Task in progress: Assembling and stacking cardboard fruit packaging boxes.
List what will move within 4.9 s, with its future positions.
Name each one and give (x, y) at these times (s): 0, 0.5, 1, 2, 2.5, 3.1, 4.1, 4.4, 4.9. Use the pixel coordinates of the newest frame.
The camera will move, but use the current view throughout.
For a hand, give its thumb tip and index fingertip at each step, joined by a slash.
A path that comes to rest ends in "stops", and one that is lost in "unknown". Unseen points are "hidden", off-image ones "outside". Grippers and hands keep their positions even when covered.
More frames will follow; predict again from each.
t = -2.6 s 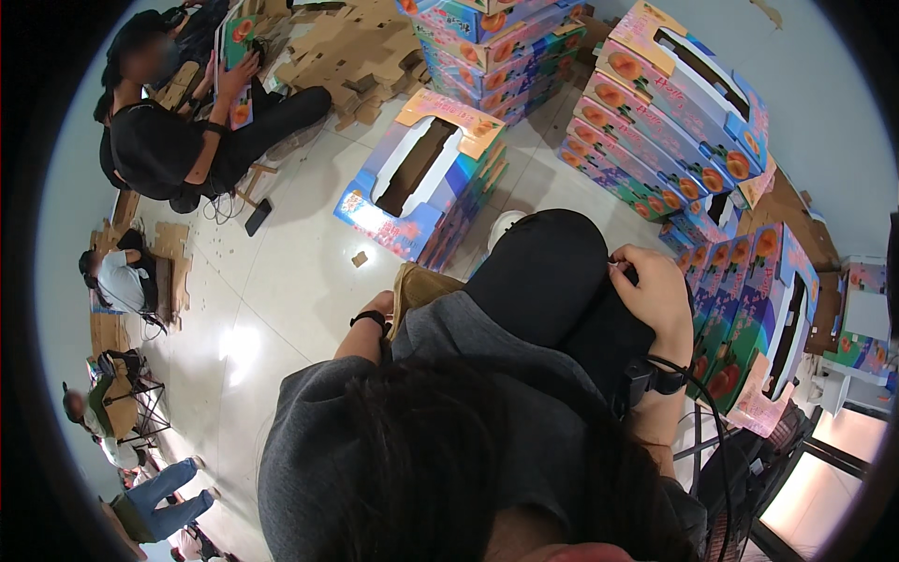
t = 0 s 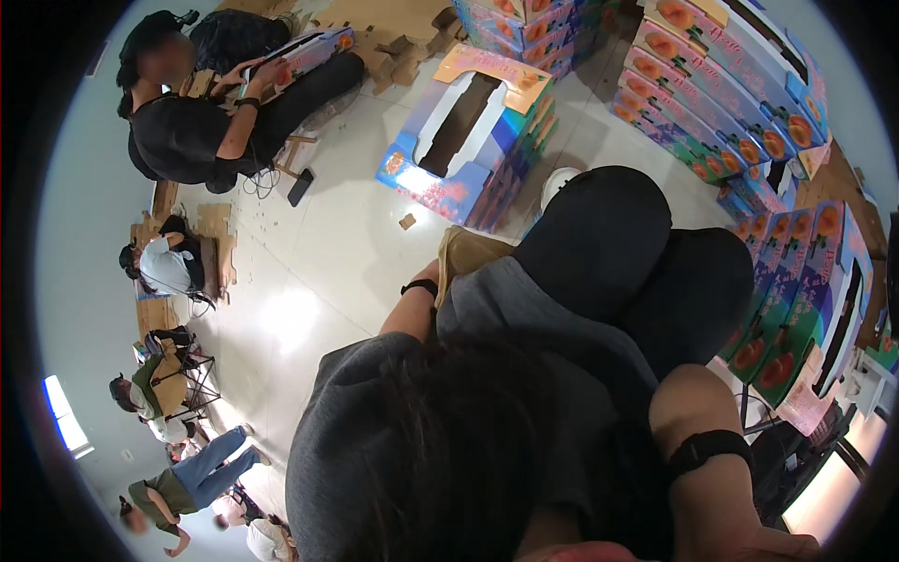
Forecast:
left hand: (453, 263)/(452, 268) (451, 264)/(451, 269) (446, 264)/(446, 269) (447, 263)/(446, 269) (416, 250)/(418, 257) outside outside outside outside

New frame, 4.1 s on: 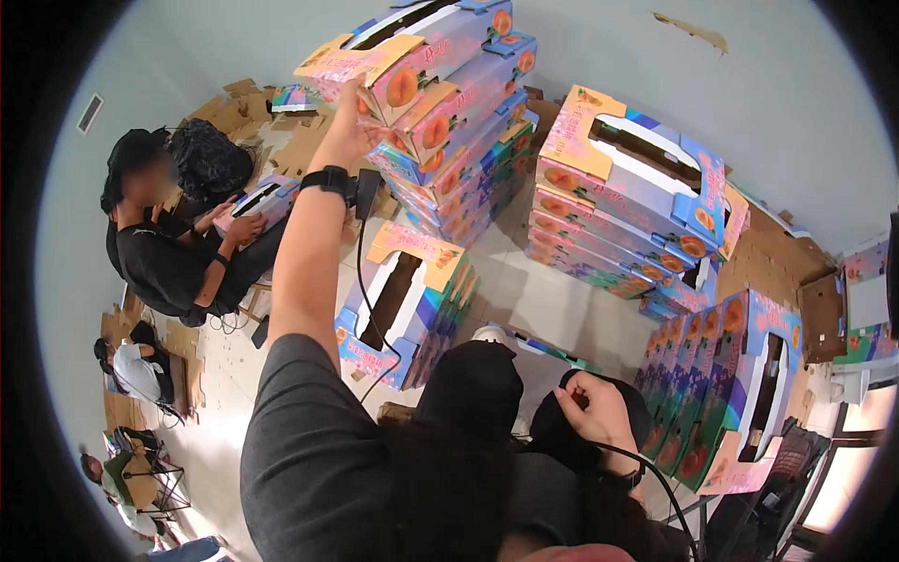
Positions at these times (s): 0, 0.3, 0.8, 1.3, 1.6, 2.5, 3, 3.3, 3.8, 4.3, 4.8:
colorful peach box: (410, 46) (397, 56) (375, 74) (388, 217) (539, 313) (574, 388) (536, 389) (538, 379) (564, 428) (674, 413) (611, 370)
left hand: (348, 82)/(372, 104) (361, 74)/(389, 106) (337, 103)/(364, 113) (358, 383)/(373, 331) (479, 472)/(469, 407) (433, 485)/(429, 384) (413, 490)/(433, 433) (416, 491)/(431, 436) (435, 510)/(447, 443) (470, 505)/(434, 399) (483, 469)/(457, 367)
right hand: (556, 394)/(570, 398) (549, 400)/(564, 401) (546, 394)/(562, 396) (605, 405)/(603, 318) (657, 405)/(642, 342) (665, 490)/(672, 409) (592, 519)/(626, 441) (591, 523)/(621, 437) (746, 558)/(788, 442) (809, 489)/(822, 419) (652, 448)/(678, 397)

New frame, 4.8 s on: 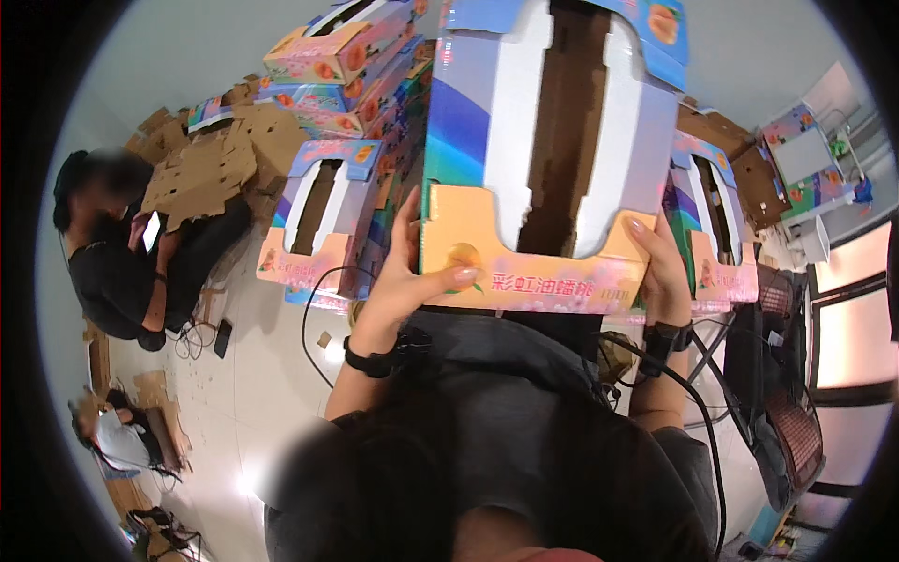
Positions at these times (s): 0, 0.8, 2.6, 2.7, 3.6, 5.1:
colorful peach box: (555, 155) (543, 151) (401, 134) (399, 135) (396, 161) (523, 172)
left hand: (470, 273)/(417, 195) (463, 273)/(410, 202) (329, 297)/(337, 264) (325, 299)/(333, 266) (329, 287)/(341, 258) (430, 342)/(405, 229)
right hand: (629, 223)/(631, 187) (636, 217)/(621, 202) (503, 253)/(536, 156) (496, 254)/(529, 155) (489, 230)/(507, 162) (683, 203)/(663, 179)

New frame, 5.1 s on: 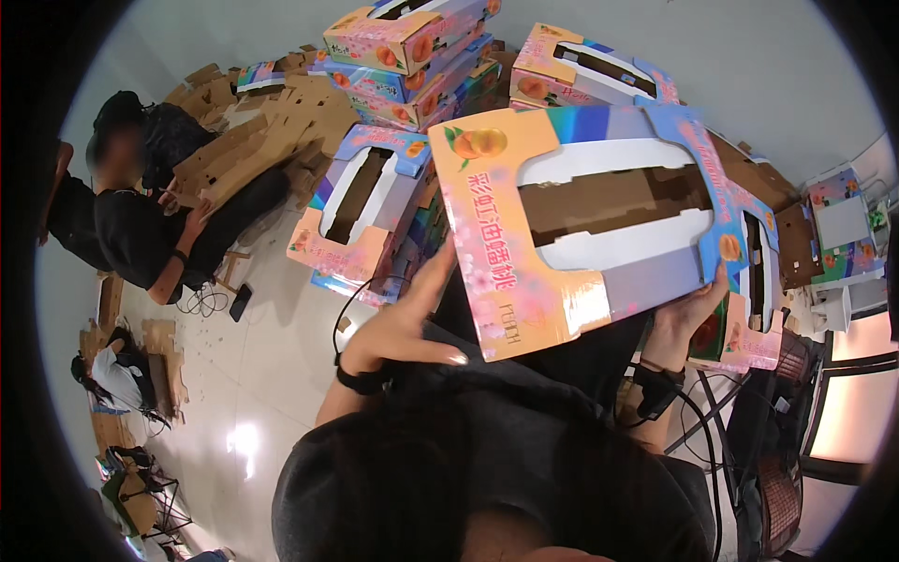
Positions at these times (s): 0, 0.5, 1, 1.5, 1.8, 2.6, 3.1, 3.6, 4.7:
colorful peach box: (590, 225) (611, 176) (629, 56) (605, 56) (605, 58) (603, 72) stops
colorful peach box with salmon flap: (360, 201) (360, 201) (360, 201) (360, 201) (360, 201) (360, 201) (364, 203) (360, 209) (561, 210)
left hand: (459, 366)/(452, 246) (493, 295)/(465, 177) (516, 53)/(512, 51) (516, 58)/(510, 64) (518, 54)/(519, 59) (384, 277)/(350, 234) (389, 260)/(351, 220) (373, 264)/(332, 226) (482, 328)/(488, 226)
right hand: (726, 266)/(711, 237) (719, 267)/(706, 244) (704, 117)/(711, 146) (672, 97)/(687, 105) (675, 110)/(687, 120) (606, 280)/(618, 249) unknown

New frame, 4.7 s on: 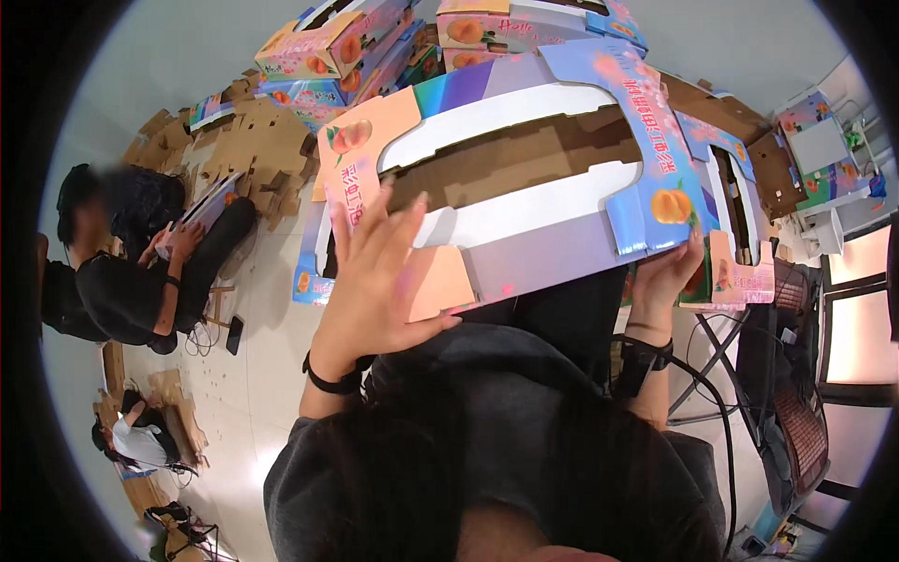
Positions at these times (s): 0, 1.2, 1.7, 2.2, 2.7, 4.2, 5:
colorful peach box with salmon flap: (513, 176) (466, 167) (475, 176) (473, 168) (510, 138) (526, 235) (531, 263)
left hand: (446, 313)/(426, 210) (316, 214)/(332, 240) (323, 218)/(338, 238) (321, 217)/(334, 239) (319, 226)/(314, 216) (370, 338)/(367, 255) (375, 356)/(365, 262)
right hand: (698, 230)/(680, 198) (573, 201)/(574, 184) (533, 221)/(541, 176) (528, 204)/(534, 168) (601, 179)/(601, 123) (677, 237)/(724, 173) (675, 257)/(682, 159)

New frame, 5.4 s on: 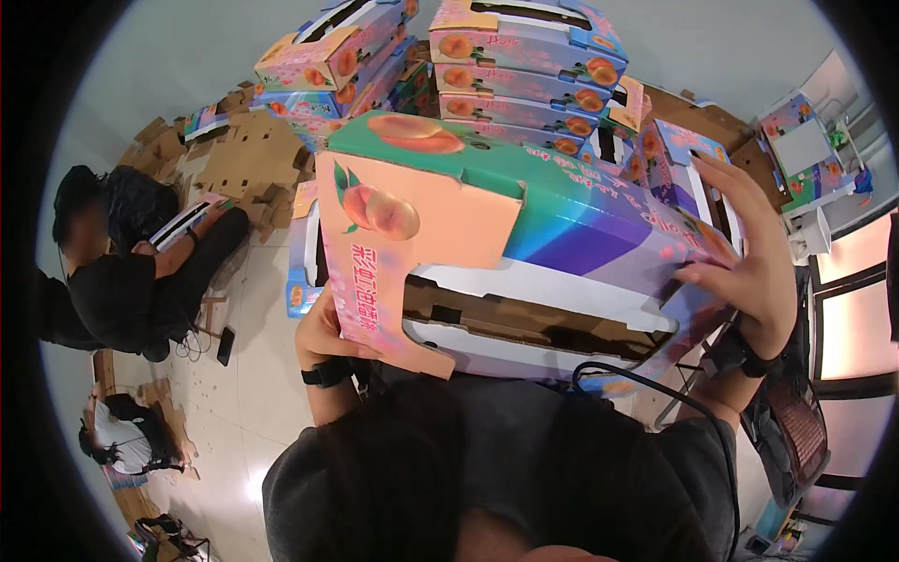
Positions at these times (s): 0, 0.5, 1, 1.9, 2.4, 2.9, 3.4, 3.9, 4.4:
colorful peach box with salmon flap: (520, 260) (526, 237) (529, 196) (513, 178) (661, 180) (629, 185) (539, 139) (425, 117) (649, 136)
left hand: (369, 358)/(360, 269) (359, 281)/(379, 228) (333, 246)/(361, 227) (391, 304)/(393, 278) (349, 276)/(344, 197) (515, 337)/(483, 186) (421, 264)/(445, 226) (467, 267)/(465, 236) (538, 333)/(504, 206)
right hand: (684, 273)/(706, 170) (693, 317)/(696, 287) (725, 260)/(697, 233) (569, 243)/(580, 224) (750, 242)/(736, 219) (717, 216)/(702, 190) (684, 201)/(690, 171) (558, 258)/(583, 170) (734, 253)/(702, 231)

